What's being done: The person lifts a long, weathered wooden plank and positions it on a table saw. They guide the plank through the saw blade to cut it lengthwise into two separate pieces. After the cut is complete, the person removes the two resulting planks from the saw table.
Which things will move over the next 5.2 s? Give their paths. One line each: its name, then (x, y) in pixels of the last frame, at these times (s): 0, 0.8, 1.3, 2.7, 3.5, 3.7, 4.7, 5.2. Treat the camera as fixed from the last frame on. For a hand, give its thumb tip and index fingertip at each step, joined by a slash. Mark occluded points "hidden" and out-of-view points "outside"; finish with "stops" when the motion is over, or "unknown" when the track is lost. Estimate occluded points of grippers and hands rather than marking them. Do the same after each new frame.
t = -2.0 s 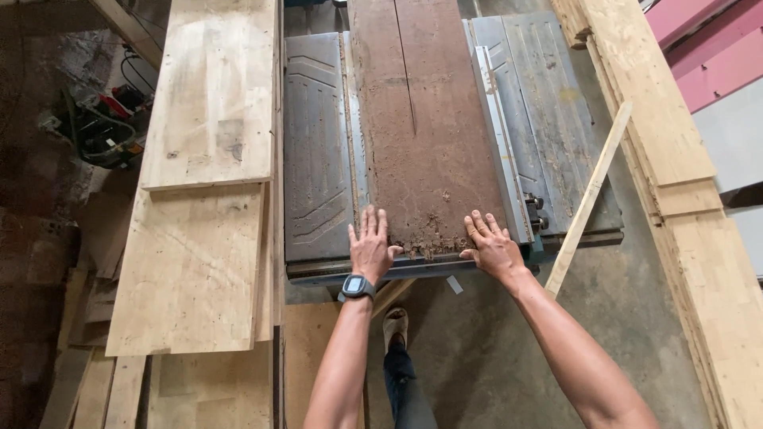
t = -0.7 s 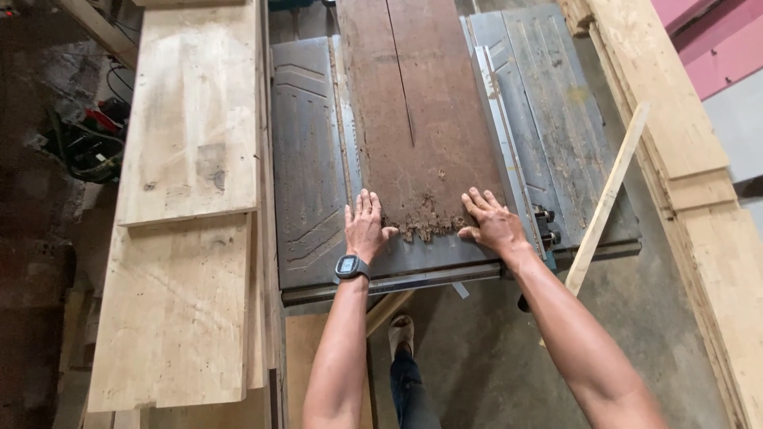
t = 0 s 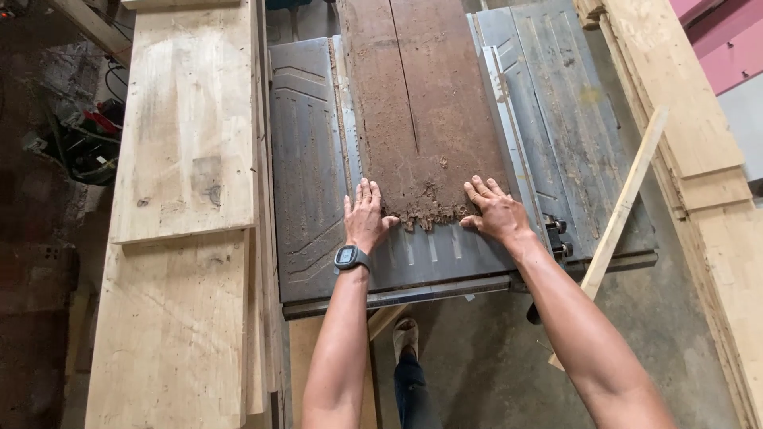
wide weathered brown plank: (448, 107) (445, 94) (443, 86) (436, 49) (438, 28) (433, 22) (472, 16) (523, 102)
narrow weathered brown plank: (380, 107) (374, 89) (369, 80) (358, 26) outside outside (334, 4) (341, 217)
left hand: (398, 221)/(374, 183) (395, 198)/(371, 159) (394, 185)/(370, 147) (383, 158)/(359, 120) (366, 122)/(354, 103) (364, 120)/(348, 115) (315, 166)/(320, 169) (334, 326)/(339, 329)
right hand: (462, 223)/(463, 186) (457, 199)/(459, 162) (455, 185)/(456, 148) (449, 148)/(452, 114) (493, 131)/(476, 95) (494, 113)/(478, 86) (566, 155)/(545, 124) (634, 348)/(635, 311)

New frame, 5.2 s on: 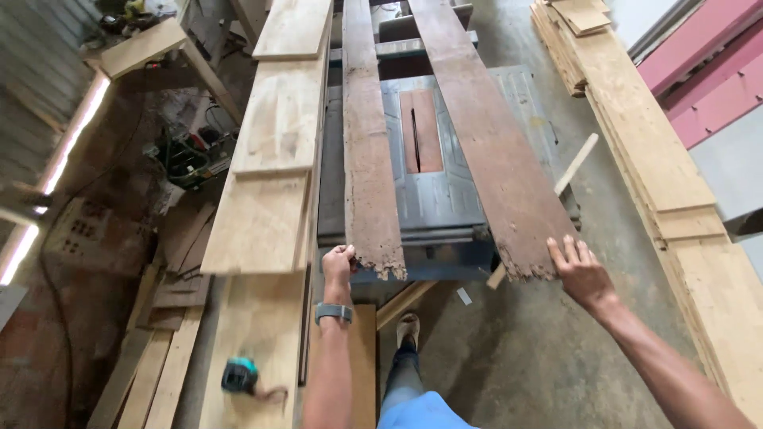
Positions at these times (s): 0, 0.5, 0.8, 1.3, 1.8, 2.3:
wide weathered brown plank: (475, 107) (495, 157) (490, 152) (499, 154) (490, 254) (393, 392)
narrow weathered brown plank: (365, 119) (370, 208) (364, 229) (376, 256) stops
left hand: (353, 247)/(356, 250) (346, 359)/(345, 355) (332, 405)/(339, 414) (506, 334)/(501, 338) outside outside
right hand: (556, 272)/(552, 241) (584, 338)/(566, 314) (585, 355)/(583, 311) (557, 320)/(568, 317) outside/(504, 397) outside/(414, 418)

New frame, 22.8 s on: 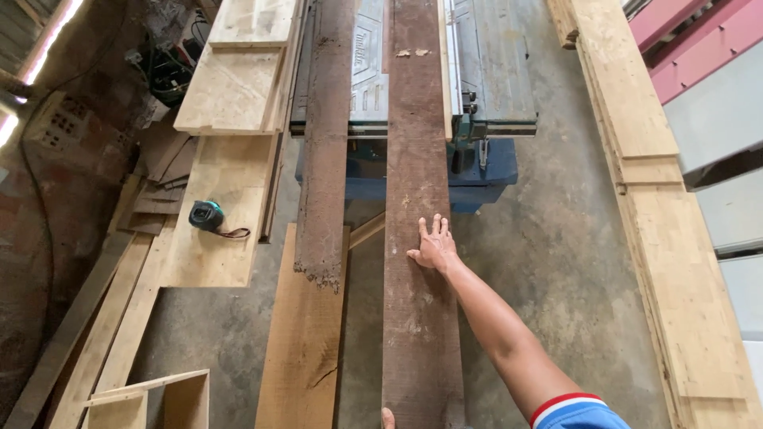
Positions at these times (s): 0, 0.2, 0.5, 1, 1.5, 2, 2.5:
wide weathered brown plank: (417, 173) (418, 173) (422, 174) (414, 176) (412, 166) (413, 159) (412, 151)
right hand: (408, 255)/(423, 220) (408, 253)/(422, 222) (411, 313)/(420, 279) (427, 408)/(418, 385) (424, 386)/(416, 362) (424, 367)/(415, 344) (419, 359)/(414, 330)

